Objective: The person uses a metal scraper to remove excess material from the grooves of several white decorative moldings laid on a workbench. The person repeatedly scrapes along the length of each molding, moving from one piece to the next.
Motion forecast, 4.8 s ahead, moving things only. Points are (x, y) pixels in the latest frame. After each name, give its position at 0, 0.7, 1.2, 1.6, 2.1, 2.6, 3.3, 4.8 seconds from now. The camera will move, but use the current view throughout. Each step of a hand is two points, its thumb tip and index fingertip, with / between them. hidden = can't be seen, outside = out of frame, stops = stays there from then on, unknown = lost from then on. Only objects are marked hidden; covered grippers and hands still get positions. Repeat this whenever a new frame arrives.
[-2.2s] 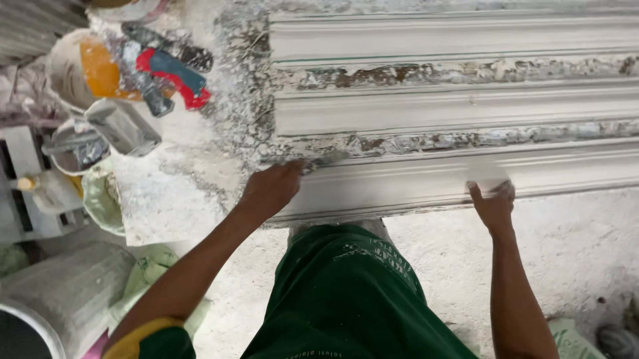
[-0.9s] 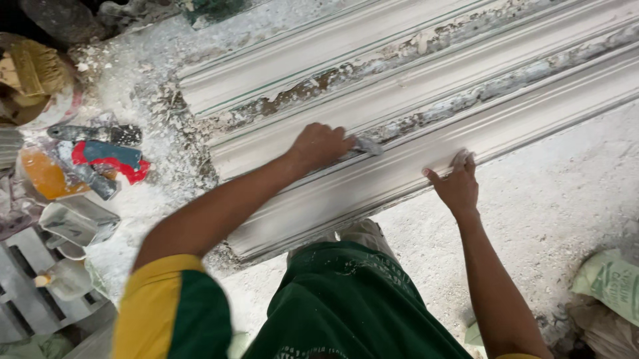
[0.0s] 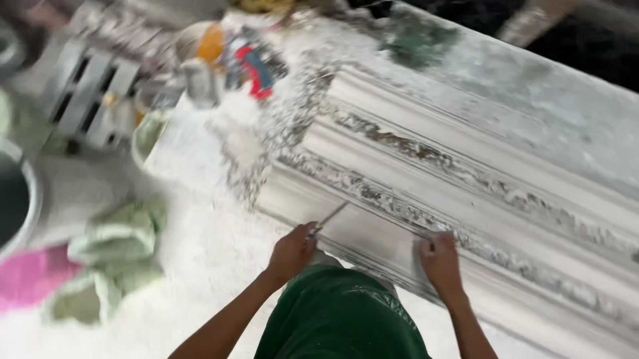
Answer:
metal scraper: (323, 221) (334, 259) (404, 219) (409, 224) (439, 237) (485, 257) (585, 302) outside
left hand: (316, 239)/(315, 223) (336, 283)/(327, 268) (387, 221)/(399, 215) (392, 215)/(408, 215) (425, 230)/(434, 227) (469, 247)/(480, 246) (573, 293)/(579, 292) outside
right hand: (423, 242)/(425, 236) (428, 273)/(423, 272) (519, 312)/(562, 316) (513, 310)/(570, 323) (508, 313)/(565, 326) (503, 314)/(556, 325) (555, 358)/(573, 350) outside

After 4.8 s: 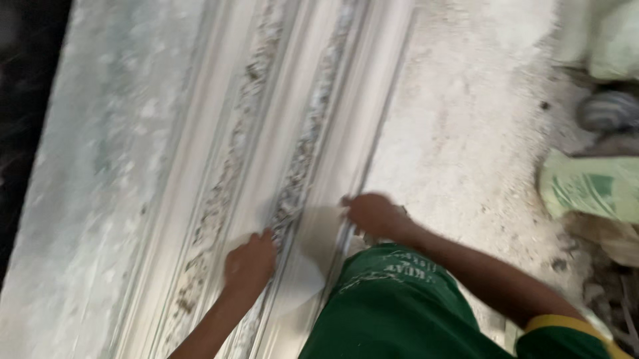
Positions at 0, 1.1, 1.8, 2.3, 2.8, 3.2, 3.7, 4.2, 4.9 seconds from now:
metal scraper: (276, 230) (302, 144) (338, 37) (350, 11) outside outside outside (334, 126) (409, 338)
left hand: (268, 250)/(264, 235) (286, 167)/(291, 151) (324, 50)/(330, 30) (332, 40)/(336, 21) outside outside outside (354, 127)/(338, 134) (422, 320)/(415, 335)
right hand: (345, 219)/(342, 207) (347, 161)/(362, 111) outside outside outside outside outside (346, 5)/(347, 14) (372, 271)/(362, 271)

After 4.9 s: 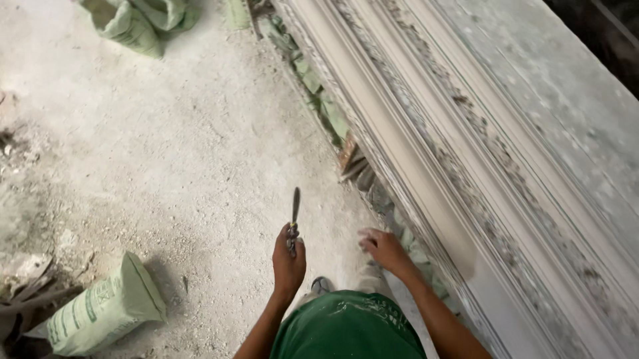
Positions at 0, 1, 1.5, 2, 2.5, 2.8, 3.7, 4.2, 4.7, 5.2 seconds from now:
metal scraper: (295, 219) (282, 39) (273, 11) (266, 6) outside outside (245, 27) outside (270, 24) (297, 57)
left hand: (299, 240)/(290, 224) (285, 59)/(277, 40) (279, 33)/(275, 22) (266, 20)/(264, 8) outside outside (242, 31)/(243, 27) outside (254, 17)/(262, 28) (283, 54)/(290, 63)
right hand: (359, 239)/(359, 232) (315, 56)/(318, 45) (306, 32)/(312, 19) (305, 33)/(312, 23) (302, 27)/(307, 17) (303, 30)/(308, 21) (300, 35)/(306, 24) (309, 48)/(325, 37) (307, 90)/(330, 102) (306, 83)/(332, 91)

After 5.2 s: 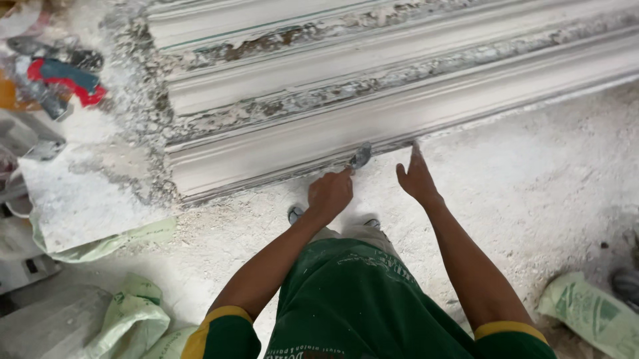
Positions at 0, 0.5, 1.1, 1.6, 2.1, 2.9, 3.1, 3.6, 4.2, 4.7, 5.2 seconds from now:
metal scraper: (354, 164) (431, 143) (525, 117) (591, 103) outside outside outside outside outside outside outside
left hand: (352, 179)/(355, 174) (425, 159)/(426, 153) (522, 128)/(520, 124) (588, 120)/(585, 110) outside outside outside outside outside outside outside
right hand: (393, 158)/(414, 131) (443, 155)/(459, 132) (519, 159)/(536, 140) (572, 153)/(584, 140) (627, 139)/(636, 128) outside outside outside outside outside outside

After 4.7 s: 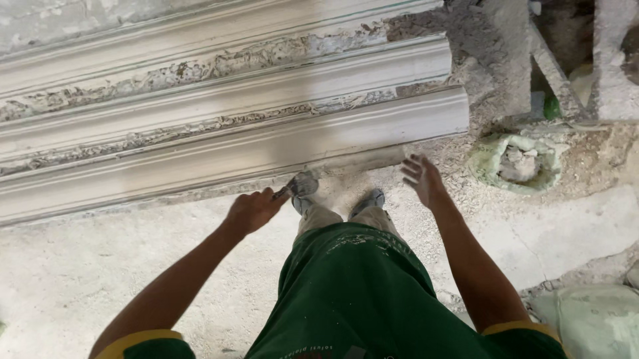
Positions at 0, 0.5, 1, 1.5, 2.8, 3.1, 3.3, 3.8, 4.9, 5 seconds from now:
metal scraper: (292, 188) (341, 170) (392, 172) (266, 236) (74, 296) outside outside outside outside outside
left hand: (288, 203)/(291, 190) (335, 186)/(334, 178) (373, 189)/(385, 167) (273, 251)/(261, 238) (84, 300)/(76, 299) (2, 279)/outside outside outside outside outside
right hand: (422, 148)/(406, 151) (414, 169)/(384, 167) (419, 178)/(417, 176) (442, 121)/(430, 117) (60, 275)/(69, 270) outside outside outside outside outside

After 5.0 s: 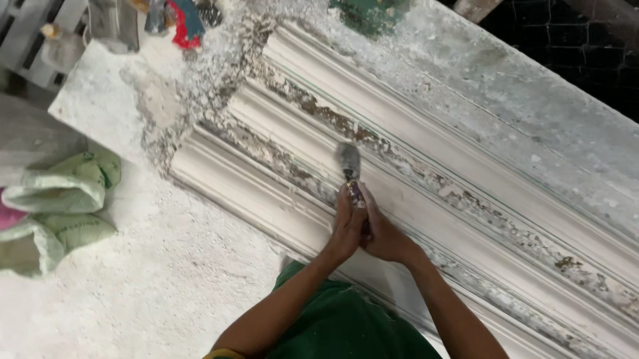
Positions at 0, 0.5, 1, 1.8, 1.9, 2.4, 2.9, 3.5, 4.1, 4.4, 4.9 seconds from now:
metal scraper: (350, 177) (413, 176) (281, 102) (273, 101) (264, 96) (312, 142) (286, 115) (420, 190) (528, 260) (591, 287) (559, 266)
left hand: (364, 204)/(351, 182) (387, 182)/(386, 176) (258, 110)/(259, 112) (253, 99)/(260, 94) (246, 96)/(257, 87) (321, 158)/(322, 158) (269, 112)/(286, 107) (411, 182)/(407, 179) (521, 251)/(520, 255) (583, 281)/(571, 277) (551, 266)/(545, 257)
right hand: (357, 236)/(364, 186) (420, 191)/(419, 175) (291, 113)/(289, 105) (281, 109)/(284, 103) (269, 104)/(277, 103) (316, 187)/(322, 154) (447, 264)/(489, 268) (469, 287)/(499, 284) (447, 281)/(474, 279) (447, 288)/(471, 277) outside

